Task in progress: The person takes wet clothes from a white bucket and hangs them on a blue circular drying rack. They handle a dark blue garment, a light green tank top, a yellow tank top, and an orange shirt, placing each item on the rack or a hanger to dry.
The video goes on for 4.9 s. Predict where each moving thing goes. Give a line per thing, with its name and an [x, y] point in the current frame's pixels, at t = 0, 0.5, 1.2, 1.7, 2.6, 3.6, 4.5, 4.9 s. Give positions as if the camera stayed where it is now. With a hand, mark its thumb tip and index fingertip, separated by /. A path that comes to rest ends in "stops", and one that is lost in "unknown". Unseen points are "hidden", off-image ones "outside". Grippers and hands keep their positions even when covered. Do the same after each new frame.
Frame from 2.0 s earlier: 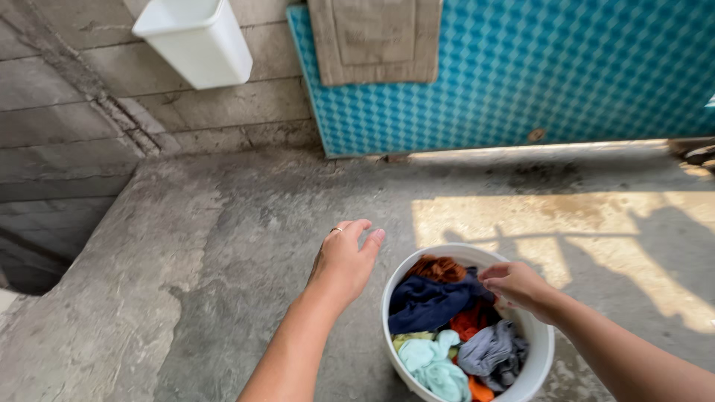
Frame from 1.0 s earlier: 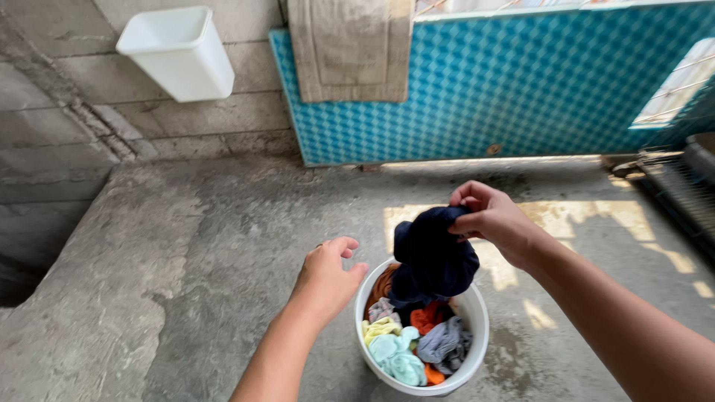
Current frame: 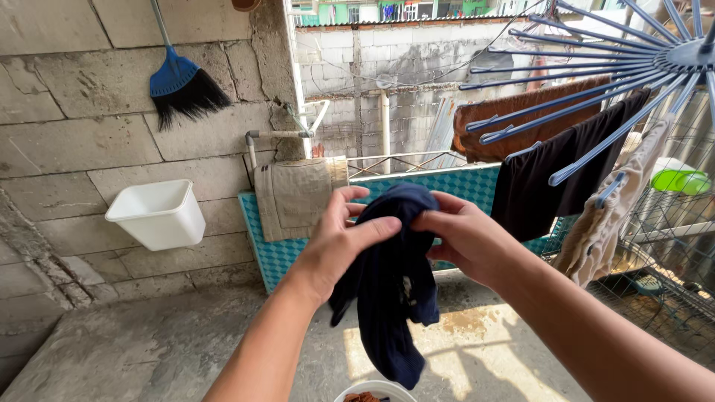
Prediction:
dark blue pants: [389, 274] [392, 274] [462, 237] [467, 246] [466, 242] [511, 263] [513, 281] [425, 284]
left hand: [388, 226]/[366, 195] [403, 235]/[440, 243] [488, 242]/[491, 227] [478, 203]/[473, 202] [462, 193]/[447, 199] [519, 223]/[489, 169] [530, 186]/[534, 186] [485, 202]/[496, 199]
right hand: [419, 219]/[410, 206] [444, 236]/[400, 164] [494, 249]/[491, 241] [491, 261]/[485, 237] [473, 271]/[470, 265] [521, 199]/[483, 174] [585, 216]/[612, 183] [507, 239]/[517, 211]

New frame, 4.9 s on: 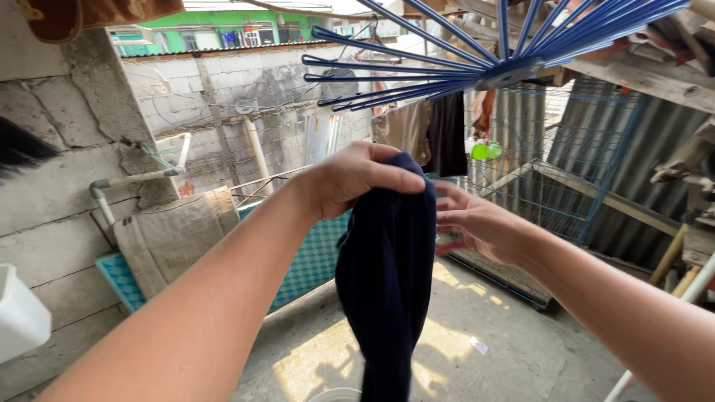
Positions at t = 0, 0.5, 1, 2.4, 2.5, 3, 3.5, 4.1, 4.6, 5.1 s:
dark blue pants: [385, 268] [353, 267] [397, 245] [252, 224] [257, 227] [273, 196] [219, 165] [130, 122] [151, 160] [132, 164]
left hand: [414, 184]/[418, 182] [312, 229]/[308, 207] [373, 162]/[370, 161] [155, 85]/[171, 83] [165, 79]/[180, 77] [185, 58]/[197, 50] [53, 20]/[57, 16] outside outside outside
right hand: [427, 215]/[424, 192] [391, 199]/[399, 199] [420, 204]/[418, 207] [362, 255]/[357, 269] [370, 254]/[369, 261] [451, 188]/[447, 186] [397, 6]/[396, 3] outside outside outside

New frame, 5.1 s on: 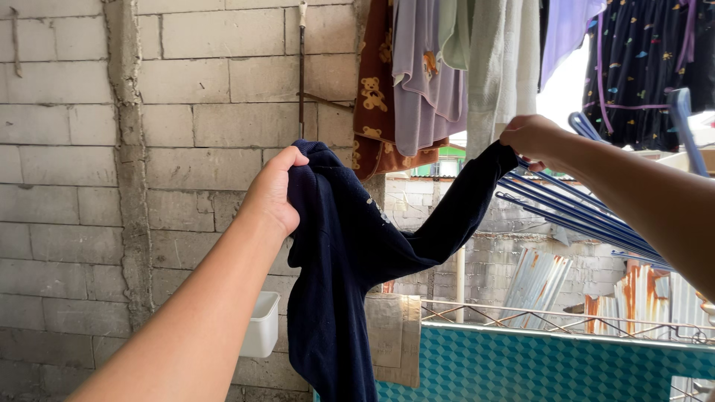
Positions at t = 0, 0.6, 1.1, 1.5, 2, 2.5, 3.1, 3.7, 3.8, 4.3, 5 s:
dark blue pants: [352, 246] [298, 221] [312, 233] [338, 237] [374, 223] [438, 236] [507, 233] [525, 256] [525, 256] [534, 315] [625, 399]
blue circular drying rack: [648, 234] [648, 234] [648, 234] [648, 234] [648, 234] [648, 234] [648, 234] [648, 234] [648, 234] [648, 234] outside
left hand: [306, 155]/[305, 157] [215, 141]/[219, 141] [242, 157]/[246, 155] [263, 163]/[263, 164] [301, 148]/[303, 146] [395, 146]/[400, 146] [468, 119]/[473, 116] [527, 164]/[550, 138] [537, 160]/[542, 147] [513, 242]/[518, 249] [558, 312]/[560, 325]
right hand: [503, 142]/[505, 148] [514, 169]/[512, 168] [530, 168]/[529, 171] [554, 172]/[553, 176] [612, 203]/[600, 194] [601, 184]/[588, 184] [623, 224]/[612, 222] [565, 210]/[588, 161] [552, 217]/[570, 160] [576, 268]/[567, 243] [633, 314]/[628, 296]

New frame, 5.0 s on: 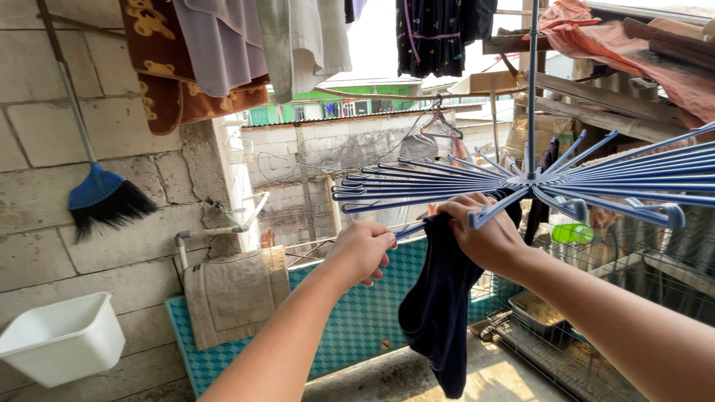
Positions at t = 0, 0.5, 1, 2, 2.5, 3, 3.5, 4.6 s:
dark blue pants: [447, 290] [454, 294] [401, 275] [397, 247] [380, 264] [373, 236] [364, 201] [364, 201]
blue circular drying rack: [531, 182] [505, 184] [469, 182] [488, 189] stops
left hand: [391, 235]/[395, 246] [415, 230]/[416, 226] [391, 242]/[379, 227] [359, 220]/[350, 191] [343, 245]/[338, 223] [331, 260]/[307, 223] [343, 302]/[315, 263] outside
right hand: [444, 219]/[440, 204] [433, 240]/[450, 245] [388, 295]/[395, 286] [434, 279]/[439, 256] [414, 202]/[418, 204] [436, 257]/[446, 239] [407, 305]/[418, 264] outside

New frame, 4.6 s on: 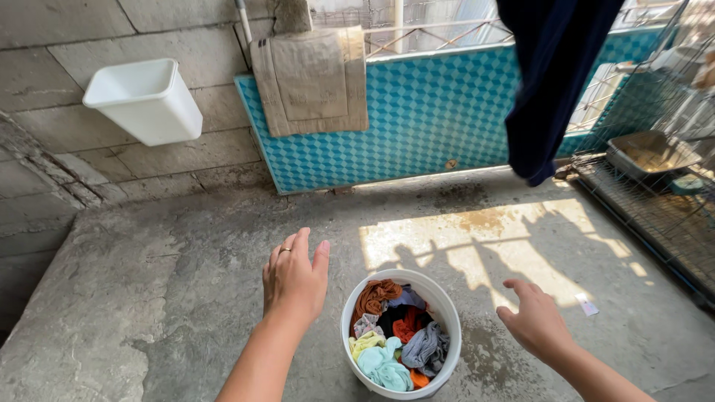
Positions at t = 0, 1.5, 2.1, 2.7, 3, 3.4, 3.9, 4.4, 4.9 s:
light green tank top: [383, 365] [425, 315] [488, 200] [546, 132] [455, 122] [473, 9] outside hidden [551, 62]
yellow tank top: [365, 344] [415, 269] [504, 93] outside outside outside hidden hidden [518, 173]
left hand: [323, 245]/[303, 230] [357, 307]/[349, 289] [443, 164]/[440, 133] [427, 66]/[468, 57] [333, 75]/[388, 51] outside [384, 83]/[419, 49] [624, 160]/[474, 53] [459, 49]/[457, 42]
right hand: [501, 309]/[508, 282] [438, 273]/[428, 272] [551, 76]/[500, 126] outside/[565, 22] outside [661, 25]/[629, 66] outside unknown

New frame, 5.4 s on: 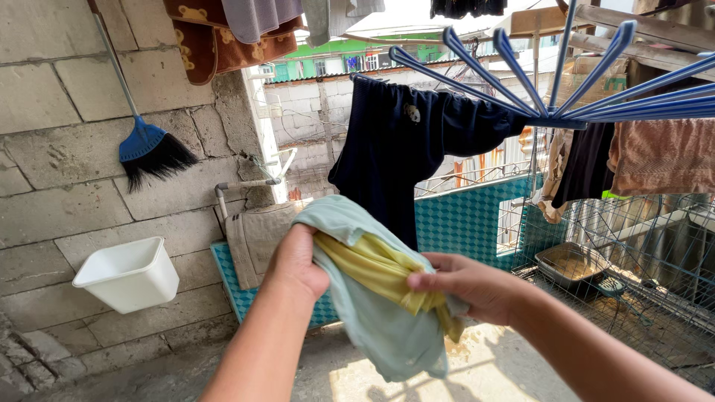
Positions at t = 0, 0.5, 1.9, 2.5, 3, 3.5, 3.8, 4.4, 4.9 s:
light green tank top: [374, 301] [400, 257] [463, 300] [518, 330] [534, 304] [584, 323] [654, 334] [702, 346] [685, 338]
yellow tank top: [385, 274] [396, 302] [367, 318] [453, 348] [439, 293] [500, 247] [513, 212] [418, 249] [503, 283]
blue circular drying rack: [552, 121] [552, 121] [552, 121] [552, 121] [552, 121] [557, 118] [566, 120] [561, 103] [561, 103]
left hand: [325, 208]/[337, 207] [372, 286]/[362, 257] [386, 225]/[397, 241] [503, 270]/[512, 274] [501, 218]/[503, 194] [588, 127]/[525, 101] [542, 40]/[535, 72] [440, 173]/[437, 184] [565, 182]/[549, 206]
right hand: [408, 278]/[395, 273] [481, 210]/[478, 219] [459, 207]/[462, 205] [525, 222]/[514, 216] [533, 242]/[528, 234] [597, 194]/[592, 191] [646, 206]/[644, 206] [683, 257]/[684, 259] [672, 250]/[661, 251]

